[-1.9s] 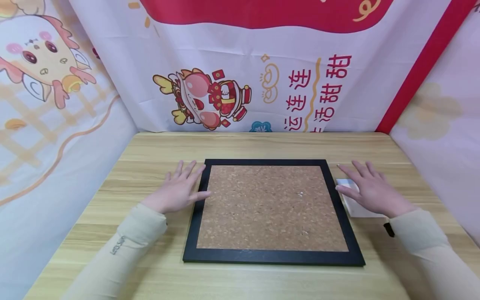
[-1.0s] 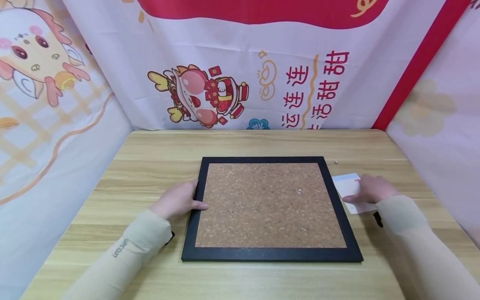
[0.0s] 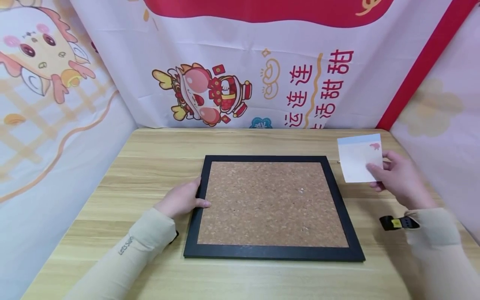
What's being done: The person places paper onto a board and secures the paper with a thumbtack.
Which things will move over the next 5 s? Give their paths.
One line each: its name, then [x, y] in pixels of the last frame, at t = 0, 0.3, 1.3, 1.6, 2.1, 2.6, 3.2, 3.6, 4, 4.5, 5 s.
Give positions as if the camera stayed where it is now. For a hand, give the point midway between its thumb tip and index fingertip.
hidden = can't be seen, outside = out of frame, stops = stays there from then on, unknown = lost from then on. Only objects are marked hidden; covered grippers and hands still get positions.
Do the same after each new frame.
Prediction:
white note paper with blue stripe: [361, 158] [330, 165] [280, 206] [270, 204] [260, 202] [251, 187] [251, 189] [256, 198] [260, 207] [262, 209] [261, 211]
left hand: [207, 190] [207, 191] [240, 193] [253, 199] [253, 205] [242, 194] [241, 198] [239, 206] [239, 207] [245, 203] [246, 206]
right hand: [362, 162] [340, 167] [278, 188] [267, 187] [253, 185] [264, 156] [261, 178] [263, 185] [268, 194] [270, 198] [269, 200]

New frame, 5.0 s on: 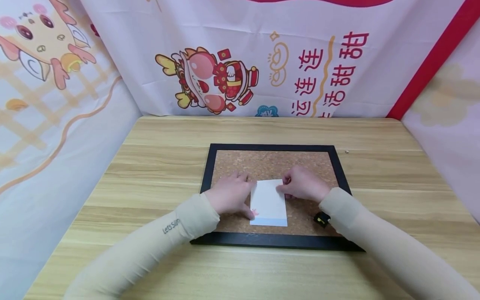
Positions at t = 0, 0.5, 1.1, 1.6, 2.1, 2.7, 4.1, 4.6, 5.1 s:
small thumbtack: [347, 151] [347, 151] [347, 151] [347, 151] [347, 151] [346, 153] [324, 163] [308, 174] [293, 186]
right hand: [276, 191] [276, 190] [275, 185] [308, 147] [343, 147] [343, 153] [321, 164] [305, 176] [290, 188]

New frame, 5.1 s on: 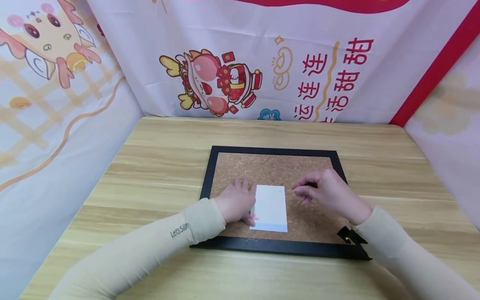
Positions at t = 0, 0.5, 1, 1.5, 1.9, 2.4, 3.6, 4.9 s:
small thumbtack: [293, 190] [278, 197] [268, 209] [268, 209] [268, 201] [277, 186] [266, 188] [265, 189]
right hand: [290, 192] [277, 199] [272, 216] [272, 220] [271, 208] [273, 186] [263, 188] [261, 189]

